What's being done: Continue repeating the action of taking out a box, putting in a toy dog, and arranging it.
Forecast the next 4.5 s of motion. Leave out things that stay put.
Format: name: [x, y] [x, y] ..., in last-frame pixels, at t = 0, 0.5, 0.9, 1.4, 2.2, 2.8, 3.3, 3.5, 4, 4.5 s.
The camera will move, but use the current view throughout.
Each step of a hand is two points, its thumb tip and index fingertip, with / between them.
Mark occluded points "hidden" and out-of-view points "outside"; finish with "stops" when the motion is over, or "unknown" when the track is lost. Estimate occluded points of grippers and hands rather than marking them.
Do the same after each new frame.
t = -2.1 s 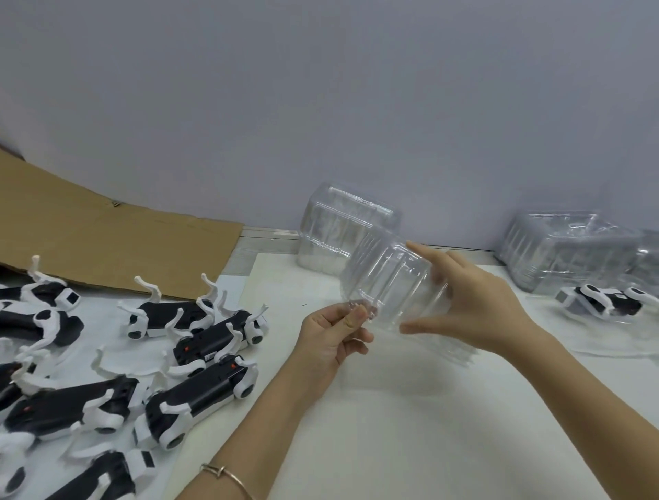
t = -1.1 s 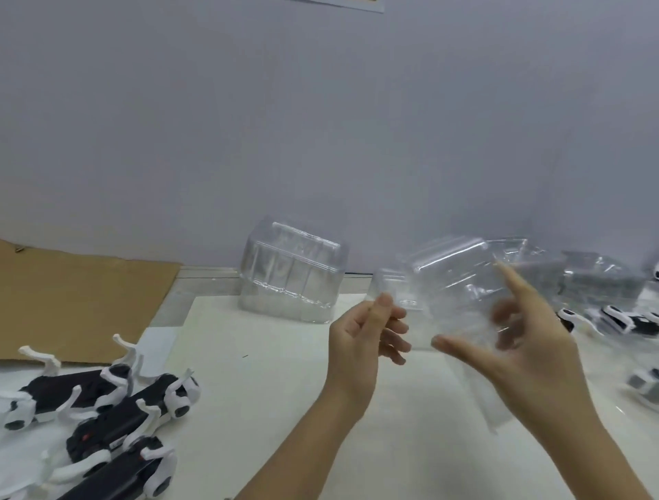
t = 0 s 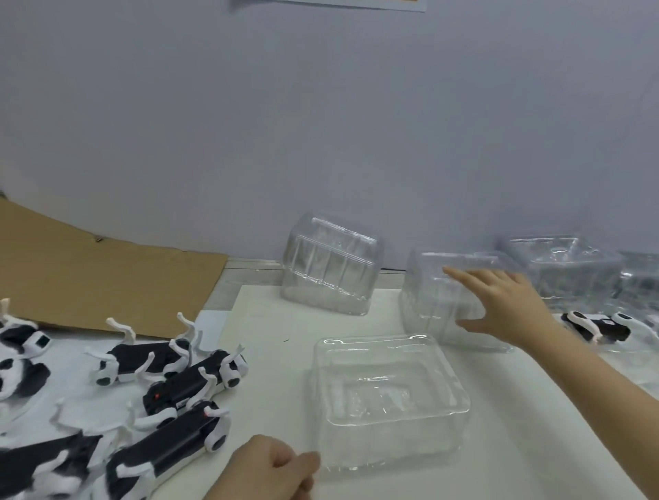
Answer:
clear plastic tray: [389, 397] [389, 397] [389, 397] [389, 397] [389, 397] [389, 397] [359, 387] [349, 373] stops
black and white toy dog: [144, 359] [144, 359] hidden hidden [351, 286] [364, 279] [405, 264] [395, 270] [353, 287] [362, 305]

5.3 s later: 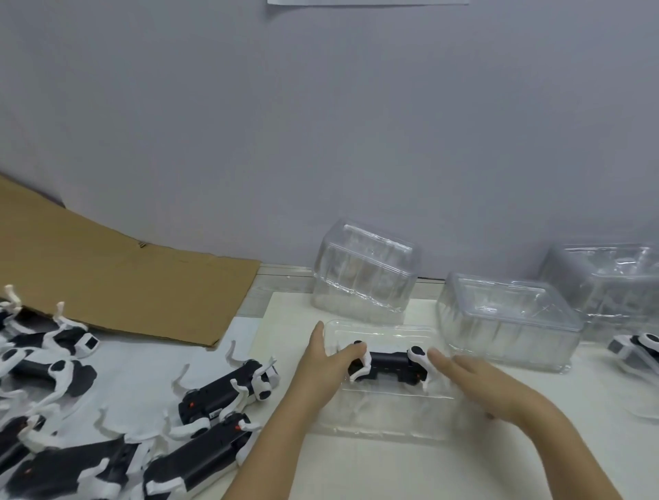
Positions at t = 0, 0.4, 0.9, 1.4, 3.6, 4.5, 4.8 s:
clear plastic tray: [389, 383] [384, 329] [389, 345] [437, 341] hidden outside hidden
black and white toy dog: [389, 366] [381, 320] [396, 321] [411, 319] hidden outside hidden
left hand: [362, 340]/[320, 313] [366, 318]/[319, 268] [334, 292]/[334, 265] [402, 352]/[391, 310] unknown
right hand: [430, 345]/[427, 373] [406, 326]/[429, 302] [423, 328]/[410, 319] [403, 344]/[359, 356] unknown

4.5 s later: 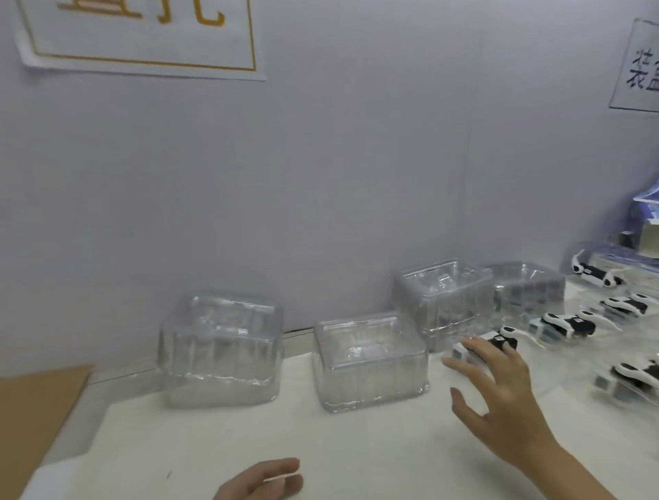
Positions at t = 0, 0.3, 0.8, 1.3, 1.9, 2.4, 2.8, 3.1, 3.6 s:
stack of clear plastic trays: [371, 361] [362, 361] [289, 430] [259, 448] [263, 449] [244, 465] [245, 472] [169, 446] [173, 360]
clear plastic tray: hidden hidden hidden hidden hidden hidden [259, 382] [296, 408] outside

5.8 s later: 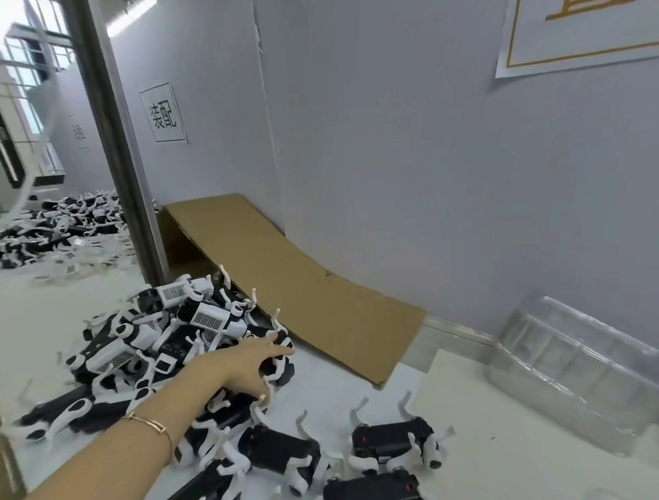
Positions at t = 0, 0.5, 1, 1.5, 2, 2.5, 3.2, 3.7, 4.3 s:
black and white toy dog: [272, 368] hidden hidden hidden hidden outside outside [653, 425] outside

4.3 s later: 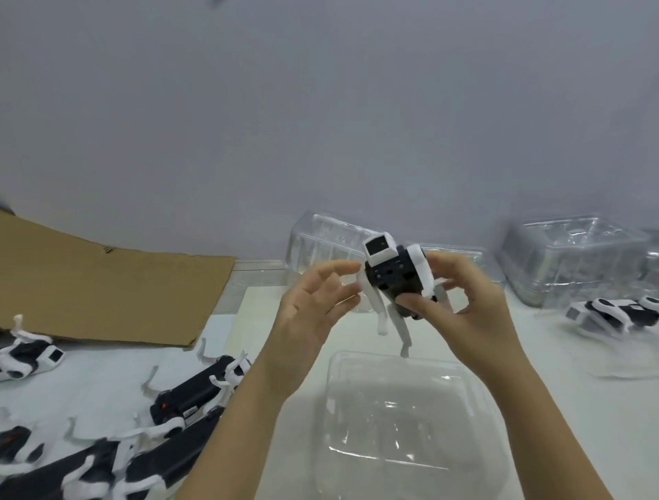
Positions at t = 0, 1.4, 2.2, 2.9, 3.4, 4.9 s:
clear plastic tray: [407, 423] [378, 412] [370, 284] [392, 322] [391, 269] hidden
black and white toy dog: [399, 280] [382, 389] [373, 287] [362, 305] [390, 268] hidden
left hand: [355, 284]/[366, 272] [366, 428]/[308, 322] [362, 296]/[308, 231] [373, 330]/[363, 280] [335, 305]/[310, 232] unknown
right hand: [398, 299]/[412, 266] [415, 362]/[436, 336] [402, 299]/[432, 249] unknown

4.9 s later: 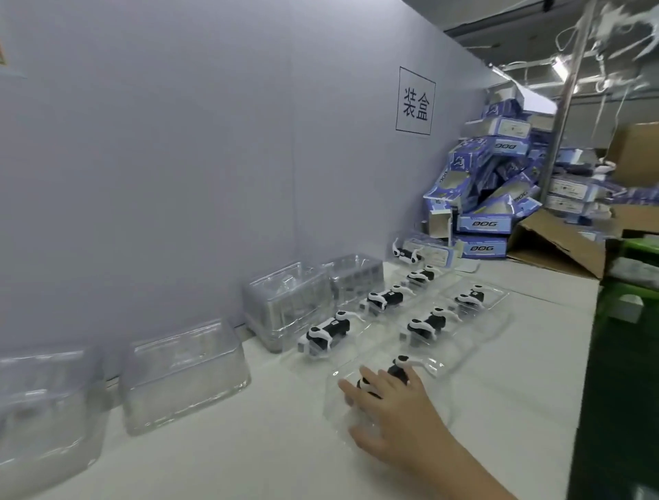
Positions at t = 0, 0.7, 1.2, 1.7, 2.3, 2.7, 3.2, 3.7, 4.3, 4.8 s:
stack of clear plastic trays: [185, 374] [185, 374] [162, 405] [59, 498] outside [29, 477] [180, 345] [143, 392] stops

